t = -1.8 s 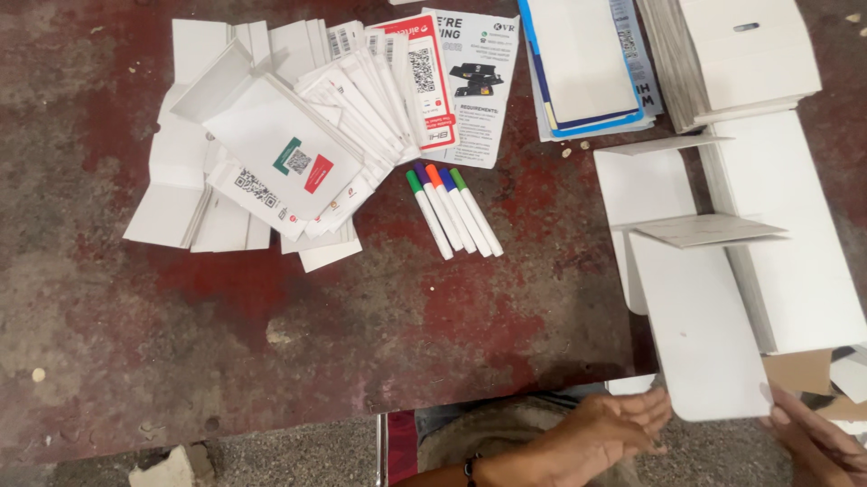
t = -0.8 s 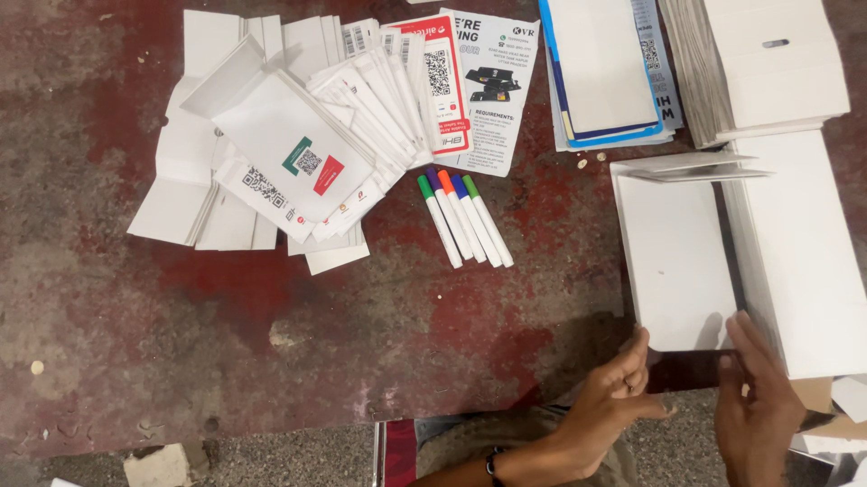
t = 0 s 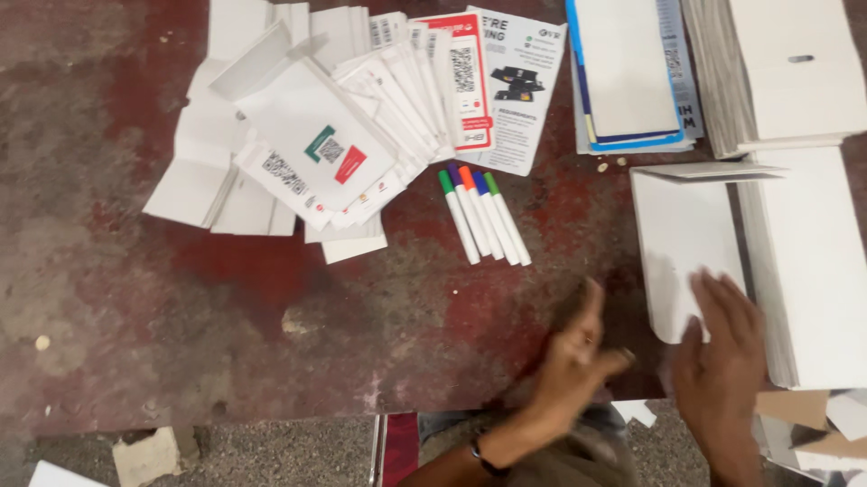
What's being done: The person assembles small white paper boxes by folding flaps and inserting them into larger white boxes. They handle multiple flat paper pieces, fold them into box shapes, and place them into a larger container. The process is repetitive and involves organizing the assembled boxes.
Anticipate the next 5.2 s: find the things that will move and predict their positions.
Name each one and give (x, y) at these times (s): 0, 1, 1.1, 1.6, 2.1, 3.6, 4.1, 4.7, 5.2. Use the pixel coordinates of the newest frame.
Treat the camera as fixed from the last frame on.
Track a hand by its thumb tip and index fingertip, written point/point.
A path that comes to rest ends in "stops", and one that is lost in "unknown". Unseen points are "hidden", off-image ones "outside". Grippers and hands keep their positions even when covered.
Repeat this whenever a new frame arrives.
white folded stand with green and red QR label: (306, 131) (295, 134) (299, 145) (337, 176) (422, 201) (693, 290) (684, 260) (684, 251) (679, 250)
left hand: (621, 359)/(586, 280) (343, 238)/(318, 211) (349, 254)/(327, 222) (363, 315)/(359, 265) (428, 355)/(435, 290) (644, 406)/(631, 357) (655, 389)/(630, 325) (665, 381)/(633, 316) (657, 379)/(627, 310)
right hand: (692, 318)/(696, 278) (408, 206)/(366, 164) (411, 214)/(371, 171) (427, 230)/(414, 194) (518, 245)/(511, 214) (749, 392)/(751, 370) (706, 373)/(727, 335) (700, 357)/(716, 318) (698, 343)/(709, 314)

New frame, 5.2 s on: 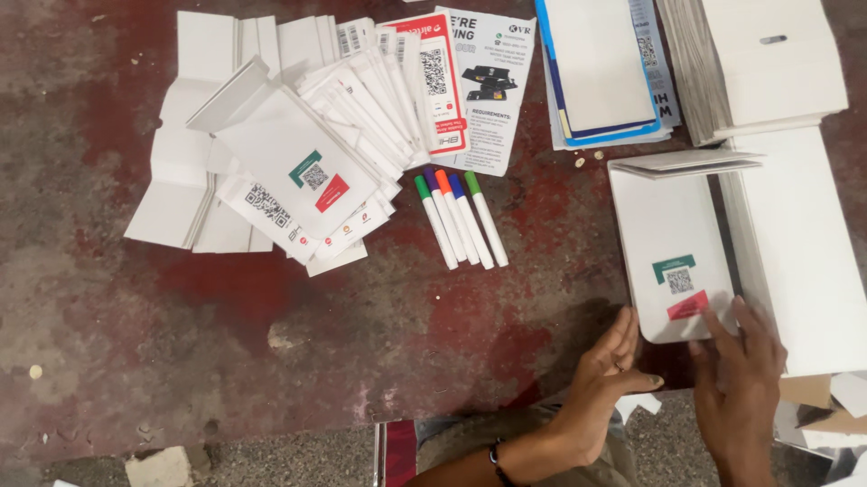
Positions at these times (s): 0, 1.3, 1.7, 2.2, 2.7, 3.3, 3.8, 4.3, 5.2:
white folded stand with green and red QR label: (291, 153) (297, 165) (334, 196) (426, 209) (548, 233) (673, 318) (713, 367) (726, 364) (694, 273)
left hand: (653, 383)/(623, 310) (336, 282)/(312, 245) (353, 339)/(348, 285) (410, 355)/(425, 298) (504, 369)/(522, 308) (622, 410)/(629, 372) (660, 466)/(684, 445) (669, 453)/(687, 436) (657, 397)/(655, 336)
right hand: (696, 342)/(706, 313) (376, 232)/(368, 192) (418, 238)/(410, 207) (515, 250)/(510, 221) (635, 291)/(642, 263) (757, 387)/(752, 373) (773, 422)/(781, 409) (785, 428)/(787, 415) (741, 372)/(748, 353)

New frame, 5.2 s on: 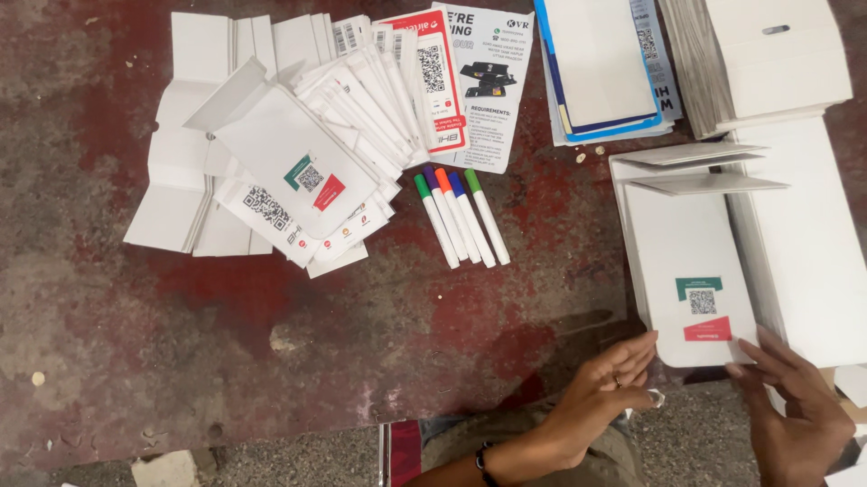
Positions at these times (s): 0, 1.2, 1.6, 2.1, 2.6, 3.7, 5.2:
white folded stand with green and red QR label: (691, 271) (667, 252) (667, 252) (667, 252) (667, 252) (667, 252) hidden
white folded stand with green and red QR label: (289, 154) (289, 154) (266, 155) (271, 158) (309, 187) (607, 308) (674, 264)
left hand: (652, 400)/(651, 336) (455, 303)/(423, 250) (305, 272)/(279, 233) (312, 281)/(295, 242) (319, 328)/(315, 288) (548, 401)/(576, 377) (668, 432)/(647, 336)
right hand: (740, 371)/(746, 352) (544, 295)/(530, 269) (357, 234)/(345, 192) (341, 227)/(332, 196) (385, 233)/(375, 195) (698, 381)/(699, 351) (715, 379)/(725, 329)

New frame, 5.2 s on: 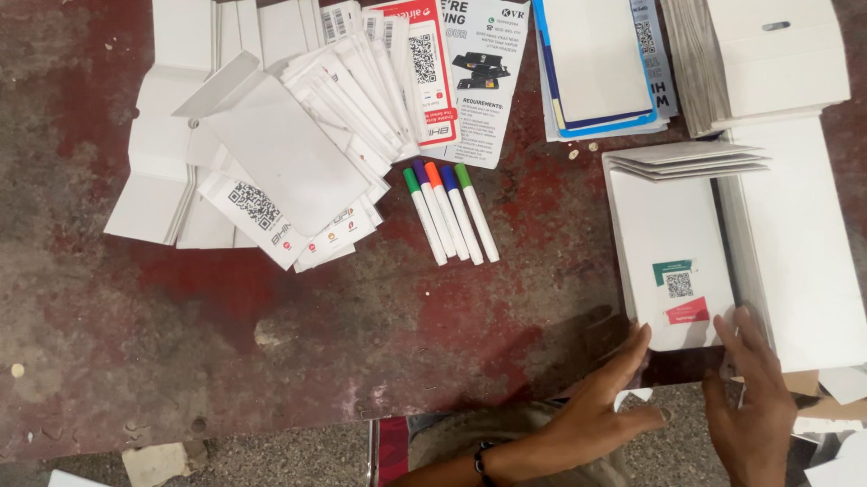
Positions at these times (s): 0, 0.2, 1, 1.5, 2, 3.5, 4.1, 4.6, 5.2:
blank white folded card stand: (280, 152) (280, 152) (280, 152) (271, 150) (297, 175) (691, 329) (686, 285) (677, 264) (669, 261)
left hand: (663, 425)/(642, 329) (667, 423)/(640, 326) (371, 284)/(311, 232) (310, 258)/(281, 227) (297, 307)/(301, 259) (622, 386)/(626, 357) (642, 387)/(644, 329) (665, 386)/(654, 308) (626, 376)/(612, 296)
right hand: (708, 373)/(720, 323) (705, 371)/(711, 317) (469, 273)/(413, 228) (372, 217)/(337, 167) (373, 209)/(359, 185) (775, 403)/(774, 407) (726, 379)/(739, 358) (696, 376)/(703, 338) (668, 331)/(672, 292)

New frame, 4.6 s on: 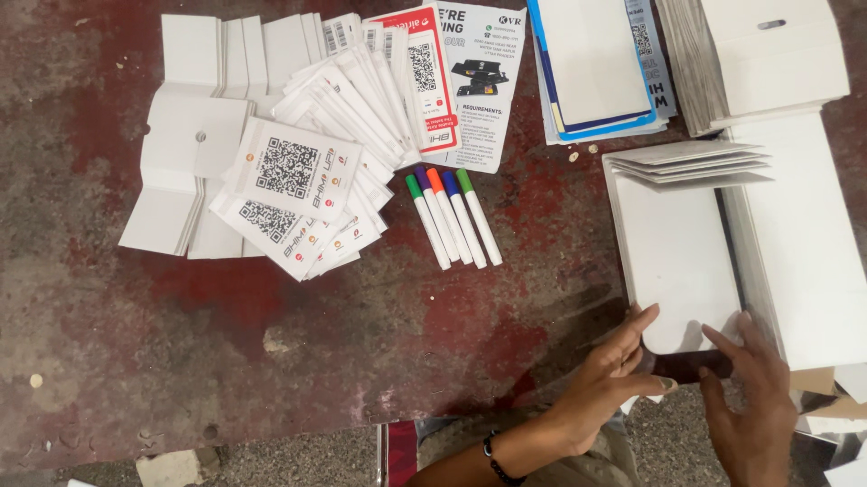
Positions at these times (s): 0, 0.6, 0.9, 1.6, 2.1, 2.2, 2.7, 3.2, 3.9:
BHIM UPI QR card in plastic sleeve: (293, 169) (293, 169) (293, 169) (293, 176) (320, 199) (322, 198) (355, 199) (525, 205) (552, 219)
left hand: (667, 385)/(657, 306) (628, 376)/(613, 295) (466, 313)/(430, 250) (302, 281)/(291, 241) (292, 316)/(294, 268) (287, 317)/(289, 270) (327, 325)/(322, 270) (495, 312)/(473, 251) (544, 300)/(524, 240)
right hand: (703, 375)/(709, 336) (670, 330)/(672, 291) (501, 296)/(471, 260) (328, 221)/(315, 173) (358, 235)/(344, 183) (360, 231)/(346, 179) (398, 232)/(377, 186) (549, 261)/(579, 203) (567, 286)/(580, 244)

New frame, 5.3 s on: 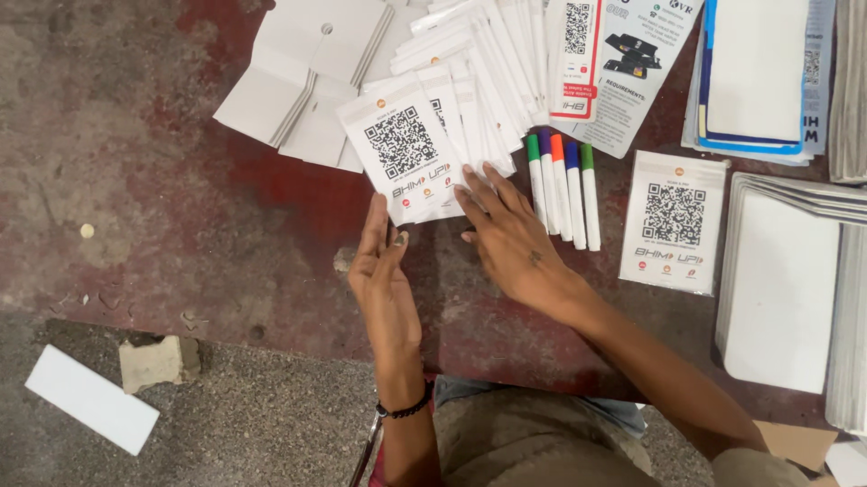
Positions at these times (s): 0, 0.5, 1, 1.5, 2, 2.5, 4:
BHIM UPI QR card in plastic sleeve: (404, 149) (428, 152) (626, 189) (674, 218) stops
BHIM UPI QR card in plastic sleeve: hidden hidden (429, 141) (429, 141) (429, 141) (429, 141) (479, 144)
left hand: (398, 242)/(384, 203) (439, 253)/(444, 218) (605, 290)/(616, 250) (681, 316)/(679, 247) (679, 311)/(666, 237) (648, 299)/(631, 228) (472, 262)/(468, 226)
right hand: (475, 235)/(464, 189) (494, 239)/(484, 186) (667, 277)/(674, 244) (703, 302)/(710, 271) (696, 301)/(706, 271) (681, 295)/(690, 263) (532, 237)/(522, 188)

